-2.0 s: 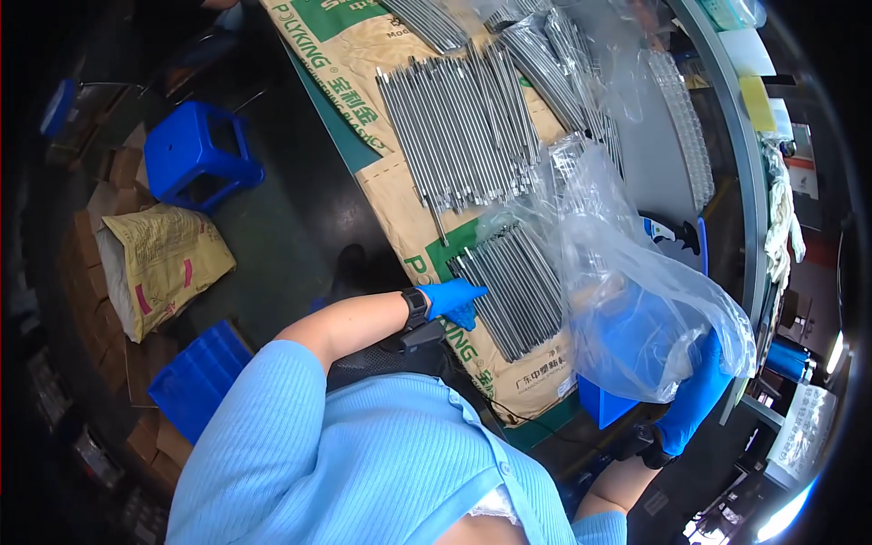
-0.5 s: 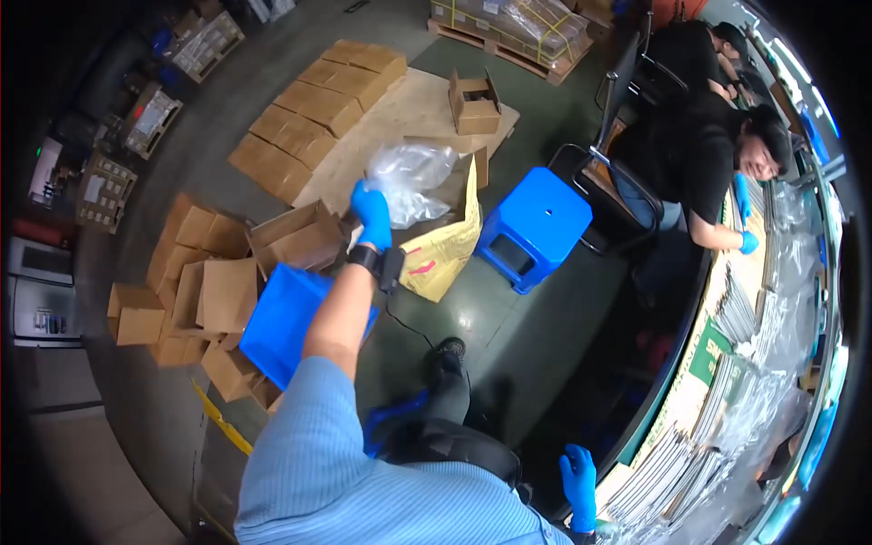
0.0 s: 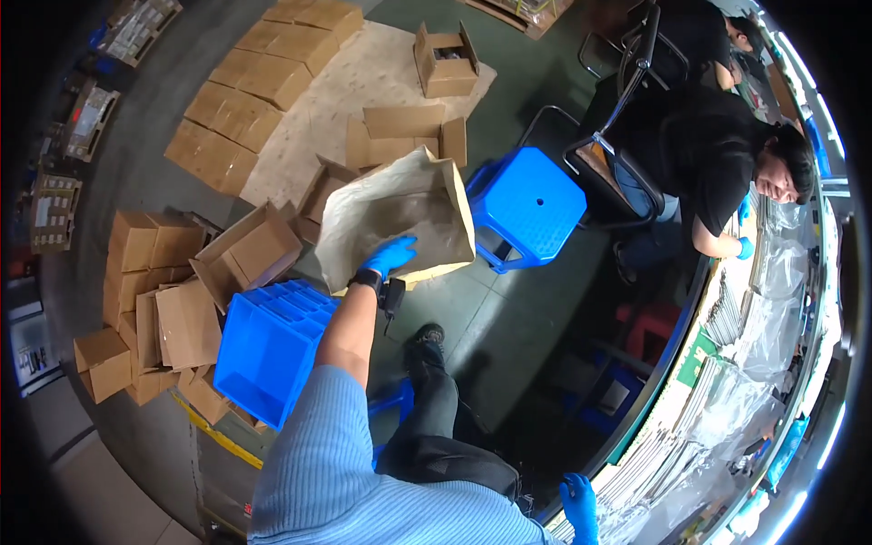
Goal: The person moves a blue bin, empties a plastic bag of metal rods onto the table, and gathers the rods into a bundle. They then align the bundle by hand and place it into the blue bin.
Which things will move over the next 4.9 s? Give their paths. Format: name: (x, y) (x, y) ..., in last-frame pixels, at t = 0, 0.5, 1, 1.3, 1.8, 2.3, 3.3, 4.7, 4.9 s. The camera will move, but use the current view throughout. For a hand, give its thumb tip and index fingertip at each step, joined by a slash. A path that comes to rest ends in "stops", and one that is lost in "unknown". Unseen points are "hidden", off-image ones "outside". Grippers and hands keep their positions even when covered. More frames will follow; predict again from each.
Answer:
left hand: (414, 248)/(413, 241) (367, 216)/(372, 208) (614, 325)/(615, 317) (614, 487)/(612, 484) (617, 508)/(614, 502) (600, 510)/(604, 506) (583, 498)/(584, 498) (593, 506)/(594, 504) (612, 527)/(612, 522)
right hand: (565, 485)/(569, 475) (560, 484)/(564, 477) (559, 540)/(561, 533) outside outside outside/(569, 544) (579, 524)/(581, 527) (578, 525)/(572, 527) (574, 528)/(572, 529)

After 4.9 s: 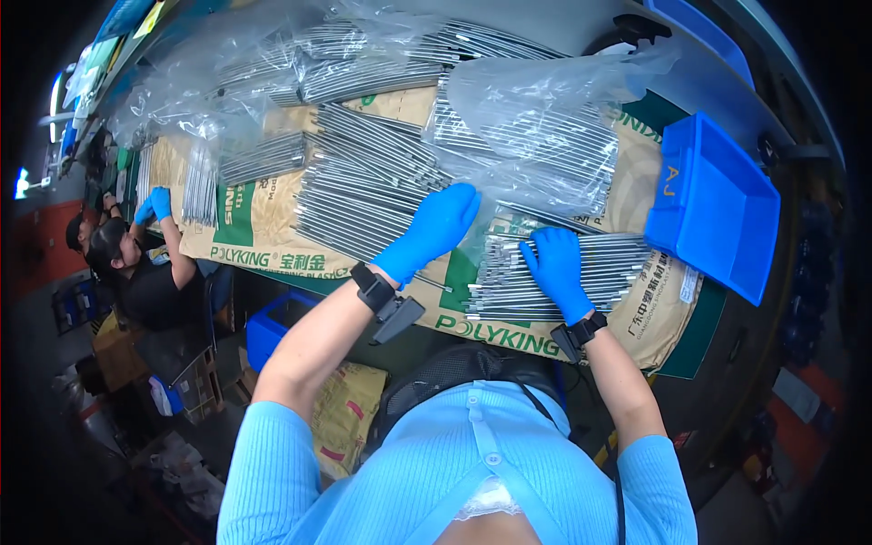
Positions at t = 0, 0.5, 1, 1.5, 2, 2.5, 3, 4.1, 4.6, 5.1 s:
clear plastic rod bag: (522, 157) (551, 125) (513, 196) (531, 104) (603, 228) (634, 379) (627, 290) (582, 313) (556, 232) (561, 229)
bundle of metal rods: (525, 188) (525, 188) (514, 184) (531, 175) (554, 322) (576, 365) (573, 339) (577, 341) (555, 265) (556, 257)
left hand: (477, 198)/(468, 202) (521, 75)/(510, 86) (473, 240)/(472, 234) (458, 105)/(443, 86) (591, 149)/(602, 165) (623, 427)/(672, 413) (508, 325)/(525, 294) (520, 334)/(531, 347) (522, 190)/(510, 193) (469, 283)/(469, 282)
right hand: (523, 247)/(535, 239) (533, 237)/(540, 223) (562, 189)/(580, 154) (576, 161)/(573, 158) (579, 363)/(578, 333) (532, 345)/(540, 323) (559, 298)/(557, 284) (643, 334)/(635, 357) (629, 235)/(627, 229) (628, 303)/(623, 296)

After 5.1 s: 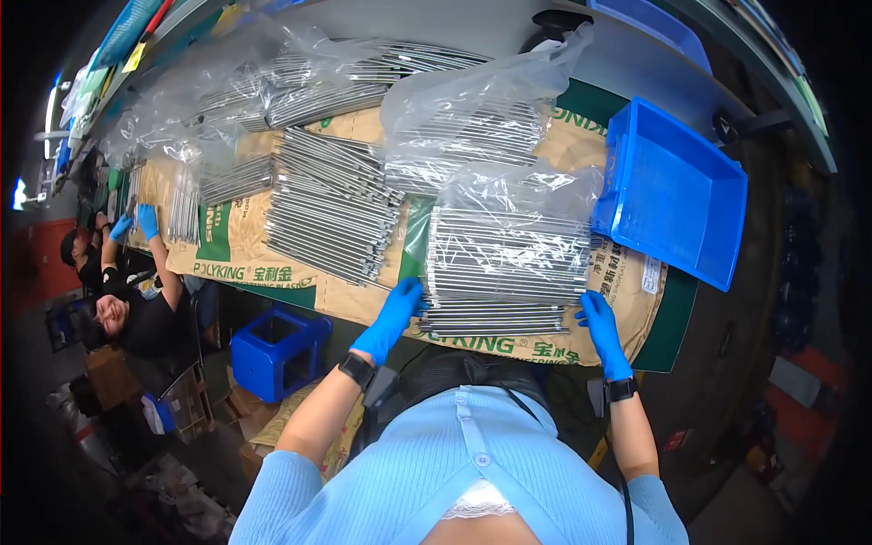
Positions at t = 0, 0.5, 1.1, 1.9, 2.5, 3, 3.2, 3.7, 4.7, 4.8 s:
bundle of metal rods: (508, 259) (508, 259) (507, 262) (508, 256) (507, 245) (511, 258) (513, 258) (515, 257) (502, 237) (503, 236)
left hand: (421, 288)/(423, 288) (427, 278)/(426, 288) (420, 278)/(419, 283) (414, 268)/(405, 289) (416, 249)/(426, 264) (442, 284)/(439, 294) (447, 286)/(438, 301) (434, 282)/(428, 300) (417, 189)/(416, 219) (411, 190)/(412, 220)
right hand: (585, 298)/(581, 293) (581, 293)/(570, 306) (584, 297)/(576, 317) (609, 284)/(610, 309) (608, 280)/(605, 307) (575, 296)/(581, 292) (565, 301)/(576, 299) (586, 295)/(592, 310) (650, 201)/(648, 225) (648, 207)/(645, 223)

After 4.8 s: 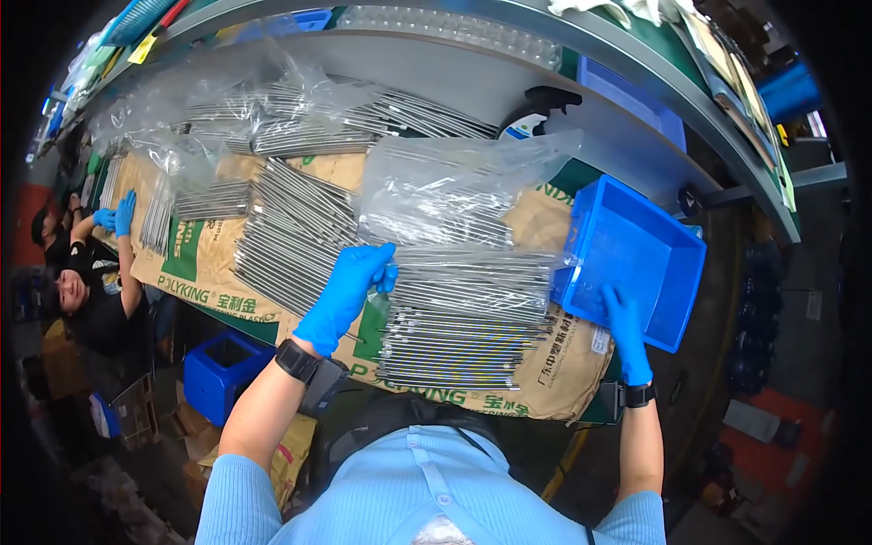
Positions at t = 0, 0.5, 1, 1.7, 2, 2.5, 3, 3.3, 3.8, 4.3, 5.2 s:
clear plastic rod bag: (474, 281) (469, 283) (468, 293) (477, 280) (479, 269) (471, 324) (488, 297) (472, 302) (475, 270) (506, 222) (535, 187)
bundle of metal rods: (470, 300) (476, 300) (477, 309) (473, 306) (473, 300) (472, 307) (486, 285) (467, 293) (459, 297) (469, 300) (460, 304)
left hand: (390, 247)/(387, 277) (363, 268)/(361, 281) (338, 274)/(339, 279) (388, 285)/(379, 254) (382, 271)/(384, 253) (388, 313)/(400, 318) (375, 253)/(390, 253) (342, 244)/(364, 237) (411, 271)/(412, 261) (424, 218)/(434, 232) (430, 329)/(444, 345)
right hand: (608, 279)/(603, 293) (571, 288)/(573, 284) (579, 306)/(581, 310) (570, 309)/(579, 291) (560, 283)/(574, 264) (541, 343)/(530, 359) (606, 294)/(592, 312) (535, 329)/(543, 285) (505, 296)/(499, 291) (542, 274)/(539, 271) (658, 245)/(637, 228)

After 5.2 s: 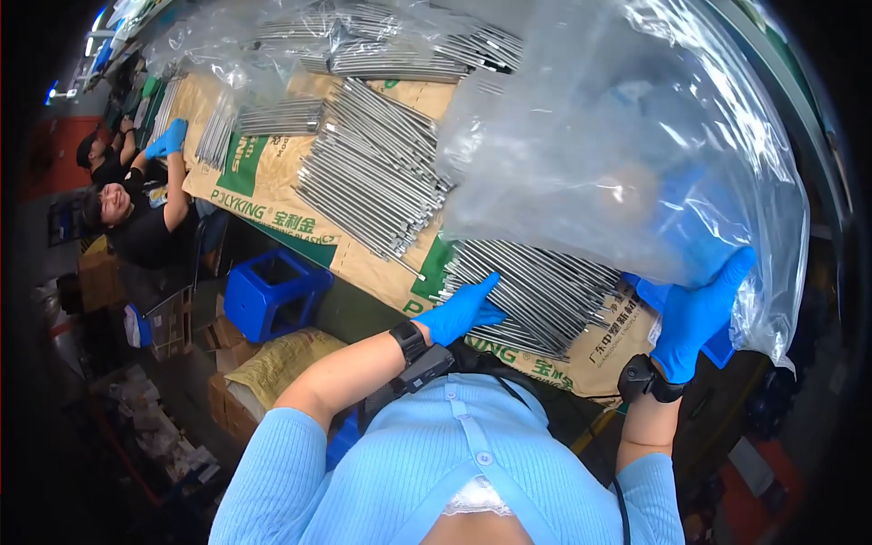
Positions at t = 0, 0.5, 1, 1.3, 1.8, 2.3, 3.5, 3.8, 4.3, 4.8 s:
clear plastic rod bag: (640, 157) (656, 234) (671, 258) (697, 334) (575, 443) (551, 415) (508, 341) (510, 332) (523, 318) (530, 303)
brown Polyking paper sack: (518, 279) (518, 279) (518, 279) (518, 279) (518, 279) (518, 279) (518, 274) (519, 272) (520, 260) (523, 255)
left hand: (498, 279)/(507, 298) (486, 302)/(495, 327) (489, 325)/(495, 341) (483, 328)/(488, 342) (479, 331)/(484, 339) (472, 334)/(479, 337) (438, 301)/(449, 302) (416, 282)/(430, 288) (426, 251)/(432, 241) (472, 366)/(488, 328)
right hand: (749, 256)/(730, 230) (744, 309)/(728, 283) (753, 339)/(749, 313) (743, 427)/(754, 412) (607, 467)/(608, 458) (589, 433)/(587, 424) (551, 334)/(553, 327) (556, 327)/(556, 322) (591, 310)/(586, 303) (588, 289)/(582, 278)

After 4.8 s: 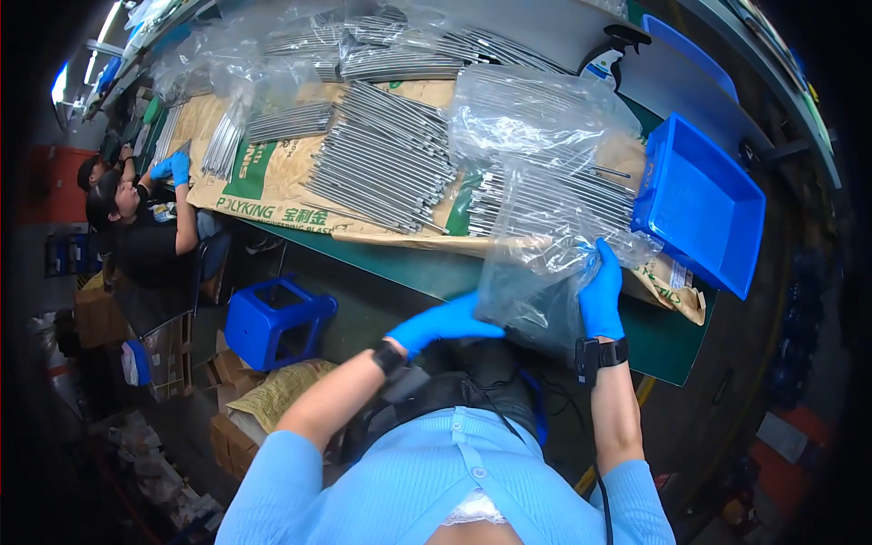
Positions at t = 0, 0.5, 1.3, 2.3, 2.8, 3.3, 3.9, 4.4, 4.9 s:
clear plastic rod bag: (548, 266) (552, 249) (547, 255) (506, 299) (514, 302) (483, 307) (459, 310) (485, 320) (499, 309)
brown Polyking paper sack: (531, 225) (527, 222) (537, 224) (546, 237) (546, 237) (533, 242) stops
left hand: (502, 332)/(511, 295) (534, 290)/(539, 281) (560, 285)/(529, 248) (519, 332)/(524, 289) (510, 314)/(523, 291) (415, 301)/(427, 273) (497, 378)/(506, 360) (428, 290)/(436, 282) (439, 276)/(436, 268)
right hand: (600, 239)/(592, 231) (589, 239)/(578, 230) (584, 238)/(568, 226) (546, 281)/(539, 271) (492, 348)/(500, 304) (543, 316)/(546, 298) (534, 301)/(543, 302) (543, 347)/(550, 328) (563, 318)/(577, 307)

